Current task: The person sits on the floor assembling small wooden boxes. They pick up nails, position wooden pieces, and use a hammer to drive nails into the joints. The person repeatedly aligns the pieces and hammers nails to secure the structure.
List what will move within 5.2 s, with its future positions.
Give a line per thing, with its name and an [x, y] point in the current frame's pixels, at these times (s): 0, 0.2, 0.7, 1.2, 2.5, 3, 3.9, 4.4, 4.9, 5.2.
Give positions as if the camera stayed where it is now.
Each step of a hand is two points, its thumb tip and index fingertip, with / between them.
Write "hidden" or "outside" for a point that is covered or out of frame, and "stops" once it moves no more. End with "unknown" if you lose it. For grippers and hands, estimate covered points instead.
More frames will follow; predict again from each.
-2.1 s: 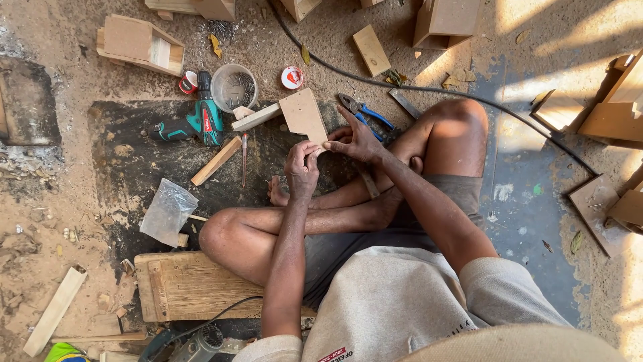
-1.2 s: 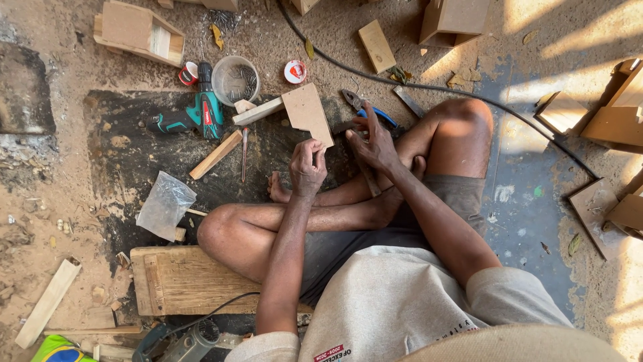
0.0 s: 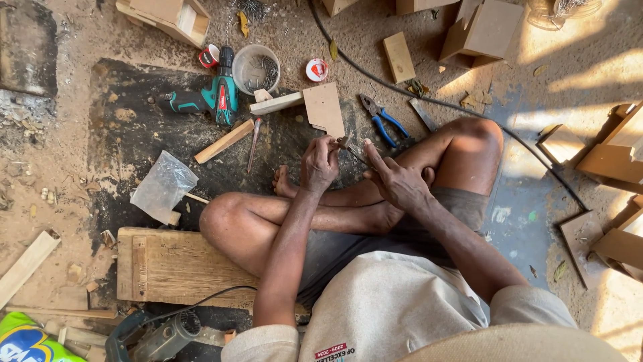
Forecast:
hammer with wooden handle: [360, 158] [358, 157] [361, 151] [357, 150] [340, 126] [340, 129] [357, 149] [346, 158] [355, 154] [355, 155]
left hand: [334, 148]/[331, 140] [333, 148]/[330, 139] [332, 147]/[329, 139] [331, 147]/[325, 138] [331, 145]/[330, 138] [328, 149]/[330, 142] [322, 147]/[323, 146] stops
right hand: [367, 177]/[370, 143] [366, 174]/[370, 140] [365, 171]/[371, 139] [365, 171]/[369, 140] [339, 150]/[349, 110] [341, 150]/[346, 113] [367, 168]/[369, 138] [359, 172]/[356, 145] stops

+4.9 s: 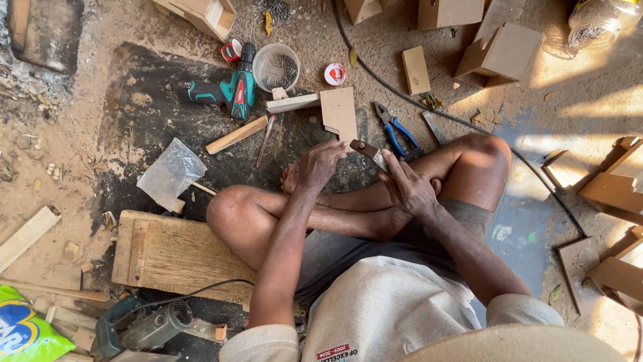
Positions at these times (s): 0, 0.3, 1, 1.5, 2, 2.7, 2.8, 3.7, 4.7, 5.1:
hammer with wooden handle: [378, 158] [378, 159] [364, 159] [385, 155] [390, 152] [386, 146] [387, 143] [386, 127] [392, 145] [404, 163]
small metal nail: hidden hidden hidden hidden hidden hidden hidden hidden [293, 104] [333, 160]
left hand: [340, 152]/[343, 149] [339, 152]/[344, 146] [339, 148]/[344, 148] [325, 151]/[335, 136] [328, 154]/[336, 140] [336, 156]/[333, 135] [330, 142]/[324, 127] [278, 41]/[276, 39] [300, 108]/[299, 101] [328, 161]/[334, 155]
right hand: [380, 176]/[386, 148] [381, 177]/[385, 149] [378, 179]/[378, 151] [387, 174]/[396, 145] [391, 171]/[401, 143] [388, 163]/[398, 138] [390, 162]/[400, 137] [383, 144]/[392, 126] [390, 161]/[398, 141] [399, 183]/[405, 162]

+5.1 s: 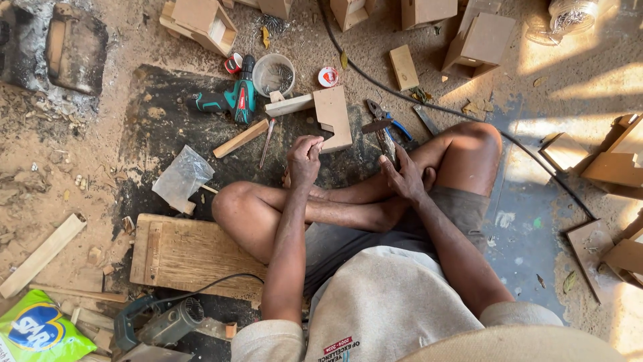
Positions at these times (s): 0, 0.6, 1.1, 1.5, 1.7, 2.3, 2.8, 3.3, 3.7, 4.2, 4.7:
hammer with wooden handle: [386, 141] [387, 141] [386, 133] [387, 132] [387, 132] [348, 141] [341, 145] [346, 138] [342, 142] [343, 138] [345, 144]
left hand: [316, 145]/[321, 139] [321, 146]/[322, 134] [320, 143]/[319, 131] [320, 142]/[317, 131] [320, 143]/[318, 132] [322, 141]/[318, 133] [322, 141]/[317, 133] [321, 141]/[317, 134] [322, 139]/[319, 129] [324, 139]/[317, 126] [324, 141]/[315, 121]
right hand: [382, 159]/[388, 141] [385, 160]/[389, 144] [385, 153]/[386, 146] [386, 151]/[387, 144] [385, 153]/[386, 144] [359, 163]/[361, 132] [354, 162]/[352, 132] [356, 159]/[358, 130] [355, 161]/[354, 131] [354, 160]/[355, 130] [358, 164]/[358, 135]

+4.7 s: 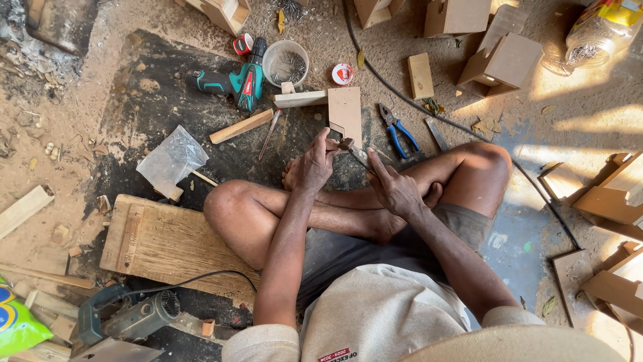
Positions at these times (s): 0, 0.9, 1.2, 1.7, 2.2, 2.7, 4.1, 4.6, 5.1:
hammer with wooden handle: [360, 156] [366, 151] [358, 154] [372, 153] [356, 154] [355, 157] [398, 154] [411, 155] [411, 155]
notched wooden box assembly with long plank: [345, 112] [346, 110] [345, 111] [346, 111] [345, 111] [346, 112] [341, 154] stops
left hand: [336, 149]/[329, 127] [328, 148]/[334, 134] [331, 147]/[334, 137] [330, 147]/[332, 136] [330, 146]/[333, 136] [330, 148]/[332, 137] [345, 145]/[336, 130] [368, 194]/[326, 149] [365, 186]/[329, 148]
right hand: [370, 179]/[375, 149] [375, 175]/[383, 146] [370, 177]/[373, 148] [373, 173]/[383, 146] [369, 176]/[371, 147] [367, 178]/[370, 147] [390, 165]/[416, 136] [373, 174]/[376, 141] [367, 173]/[375, 141]

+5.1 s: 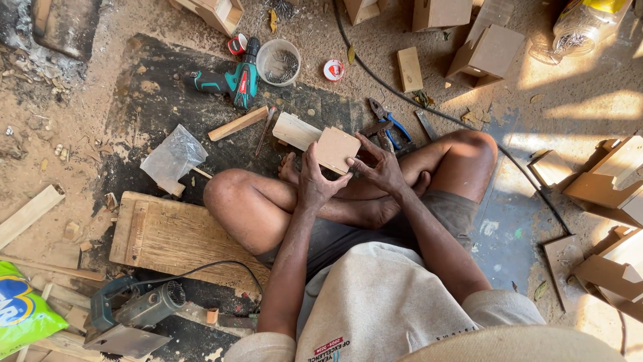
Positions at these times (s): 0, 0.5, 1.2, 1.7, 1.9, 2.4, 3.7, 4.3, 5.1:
notched wooden box assembly with long plank: [331, 148] [330, 147] [338, 131] [324, 129] [327, 115] [313, 107] stops
left hand: [350, 175]/[314, 140] [347, 174]/[313, 141] [358, 172]/[330, 127] [354, 167]/[346, 143] [346, 157]/[345, 136] [321, 150]/[321, 129] [323, 146]/[323, 130] [329, 158]/[319, 145] [331, 161]/[314, 144]
right hand: [350, 163]/[357, 132] [344, 171]/[359, 124] [346, 154]/[371, 118] [356, 148]/[357, 141] [353, 139]/[354, 137] [332, 135]/[332, 133] [340, 137]/[345, 125] [338, 133]/[343, 123] [339, 130]/[344, 123]

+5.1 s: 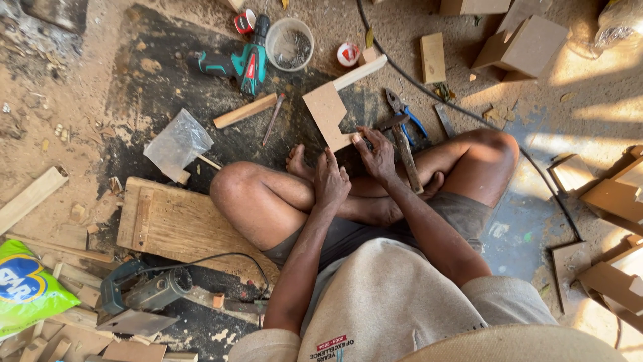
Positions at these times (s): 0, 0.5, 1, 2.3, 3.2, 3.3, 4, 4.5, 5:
hammer with wooden handle: [405, 153] [405, 153] [405, 153] [405, 153] [405, 153] [405, 153] [405, 153] [405, 153] [403, 139]
notched wooden box assembly with long plank: [327, 109] [327, 104] [324, 93] [325, 100] [330, 106] stops
left hand: [343, 166]/[327, 147] [293, 53]/[287, 46] [288, 35]/[289, 38] [293, 38]/[293, 29] [334, 148]/[337, 133] [336, 147]/[337, 133] [337, 147]/[337, 137] [342, 145]/[339, 140] [341, 145]/[339, 142]
right hand: [354, 138]/[359, 128] [354, 132]/[358, 123] [351, 119]/[356, 110] [353, 127]/[357, 117] [359, 137]/[363, 125] [358, 137]/[363, 127] [360, 138]/[363, 128] [358, 137]/[362, 127] [394, 148]/[415, 123]

